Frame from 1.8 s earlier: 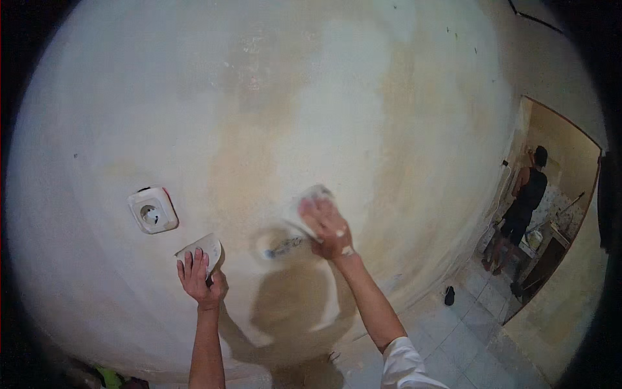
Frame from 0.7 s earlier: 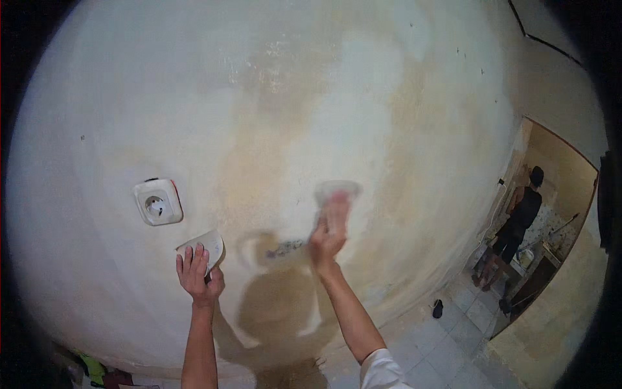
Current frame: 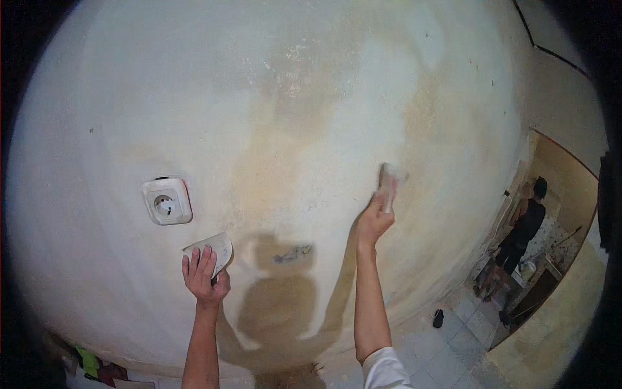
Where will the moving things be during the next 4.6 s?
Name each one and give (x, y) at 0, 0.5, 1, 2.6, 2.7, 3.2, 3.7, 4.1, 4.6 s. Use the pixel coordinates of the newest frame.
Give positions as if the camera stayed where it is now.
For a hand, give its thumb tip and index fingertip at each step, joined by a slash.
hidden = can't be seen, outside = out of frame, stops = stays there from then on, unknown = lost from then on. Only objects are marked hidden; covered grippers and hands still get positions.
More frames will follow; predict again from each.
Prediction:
pale sandpaper sheet: (391, 185) (412, 198) (387, 214) (317, 248) (327, 242) (316, 199) (305, 207) (284, 221) (287, 226)
right hand: (368, 198)/(378, 179) (384, 205)/(393, 192) (376, 227)/(391, 211) (321, 270)/(324, 241) (330, 262)/(322, 239) (335, 216)/(324, 188) (330, 219)/(314, 193) (303, 234)/(294, 205) (312, 230)/(308, 206)

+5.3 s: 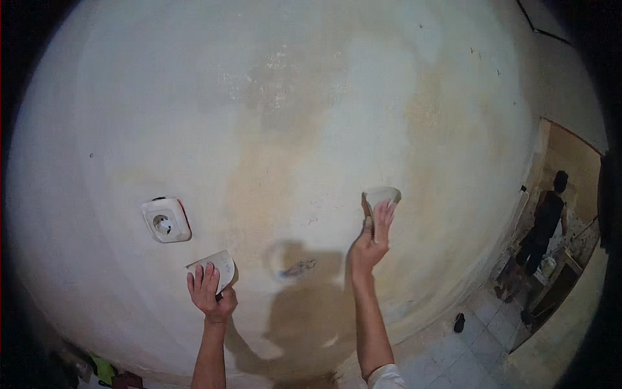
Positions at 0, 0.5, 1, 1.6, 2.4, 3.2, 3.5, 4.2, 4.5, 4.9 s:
pale sandpaper sheet: (381, 206) (385, 199) (365, 190) (259, 224) (247, 232) (327, 207) (326, 204) (380, 206) (313, 234) (320, 238)
right hand: (354, 220)/(368, 202) (369, 221)/(376, 199) (342, 213)/(354, 187) (276, 241)/(256, 214) (273, 242)/(251, 216) (327, 224)/(332, 202) (317, 213)/(322, 189) (354, 224)/(363, 198) (307, 259)/(301, 226) (315, 255)/(321, 226)

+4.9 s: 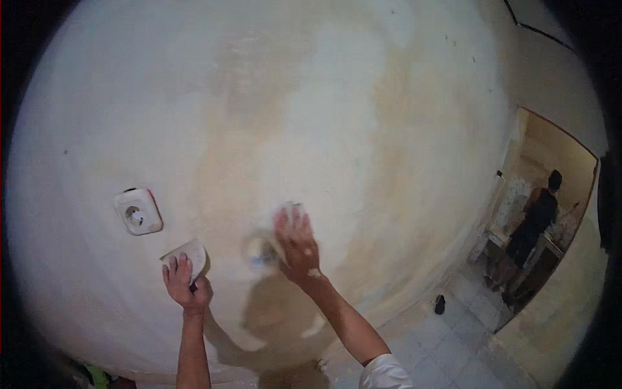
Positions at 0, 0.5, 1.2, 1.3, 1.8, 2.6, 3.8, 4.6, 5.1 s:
pale sandpaper sheet: (187, 259) (178, 256) (189, 261) (183, 257) (181, 256) (244, 270) (246, 242) (246, 238) (247, 236)
pale sandpaper sheet: (290, 223) (340, 245) (394, 224) (378, 206) (374, 184) (340, 208) (373, 196) (345, 227) (348, 229)
left hand: (195, 276)/(188, 261) (191, 273)/(181, 258) (204, 275)/(191, 261) (199, 270)/(181, 254) (200, 274)/(182, 254) (262, 283)/(246, 266) (252, 256)/(250, 234) (253, 250)/(251, 231) (255, 250)/(251, 232)
right hand: (286, 240)/(290, 211) (340, 252)/(341, 229) (397, 236)/(396, 230) (374, 219)/(383, 199) (369, 205)/(375, 175) (341, 222)/(341, 202) (368, 209)/(371, 190) (351, 238)/(353, 219) (349, 242)/(346, 226)

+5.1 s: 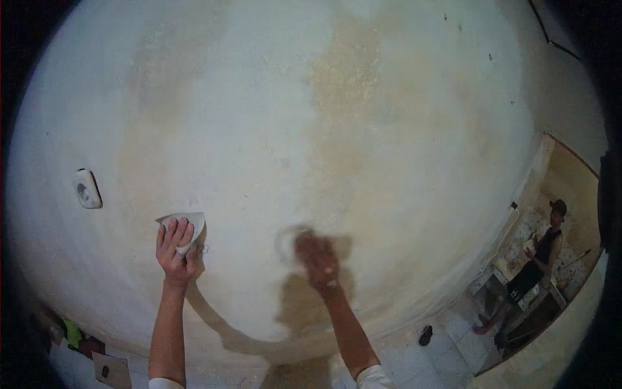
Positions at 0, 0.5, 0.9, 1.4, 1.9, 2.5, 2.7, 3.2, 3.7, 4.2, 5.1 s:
pale sandpaper sheet: (306, 243) (367, 200) (330, 208) (295, 186) (240, 214) (290, 189) (295, 190) (289, 225) (287, 229) (293, 223) (268, 229)
right hand: (304, 258)/(303, 240) (333, 218)/(343, 198) (311, 224)/(322, 202) (285, 211)/(282, 185) (261, 228)/(245, 204) (291, 208)/(290, 180) (288, 210)/(288, 184) (290, 238)/(297, 214) (301, 238)/(302, 216) (296, 235)/(300, 213) (277, 244)/(288, 214)

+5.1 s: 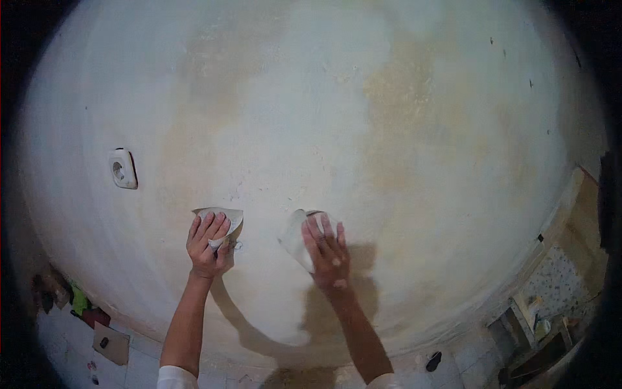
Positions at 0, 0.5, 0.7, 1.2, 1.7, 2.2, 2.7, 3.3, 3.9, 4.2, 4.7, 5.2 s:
pale sandpaper sheet: (220, 224) (216, 226) (218, 224) (219, 225) (219, 217) (133, 121) (264, 72) (250, 161) stops
pale sandpaper sheet: (305, 234) (349, 235) (397, 220) (383, 227) (365, 231) (454, 120) (405, 106) (342, 179) (360, 184) (357, 186) (348, 196) (326, 227)
left hand: (223, 238)/(225, 221) (222, 239)/(224, 222) (223, 238)/(225, 221) (223, 239)/(226, 221) (223, 231)/(225, 215) (153, 128)/(157, 112) (270, 100)/(295, 73) (249, 184)/(269, 159) stops
right hand: (311, 251)/(326, 222) (349, 251)/(361, 222) (369, 243)/(383, 215) (364, 246)/(384, 220) (356, 250)/(368, 223) (452, 167)/(461, 120) (405, 137)/(410, 97) (346, 210)/(336, 168) (356, 214)/(360, 173) (354, 213)/(357, 174) (335, 220)/(337, 192) (326, 241)/(324, 217)

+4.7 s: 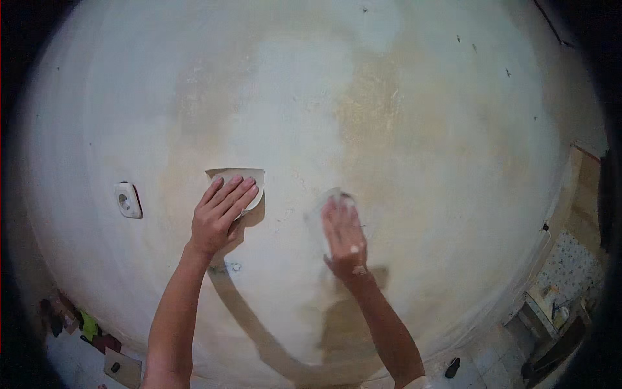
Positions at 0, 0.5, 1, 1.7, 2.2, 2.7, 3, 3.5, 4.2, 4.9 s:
pale sandpaper sheet: (335, 214) (318, 245) (346, 249) (340, 235) (309, 242) (309, 223) (307, 218) (296, 238) (371, 213) (314, 220)
right hand: (325, 237)/(323, 211) (320, 258)/(315, 235) (335, 270)/(340, 243) (347, 250)/(346, 223) (322, 256)/(313, 236) (321, 246)/(311, 215) (321, 239)/(311, 212) (311, 246)/(299, 223) (341, 232)/(353, 206) (318, 241)/(311, 217)

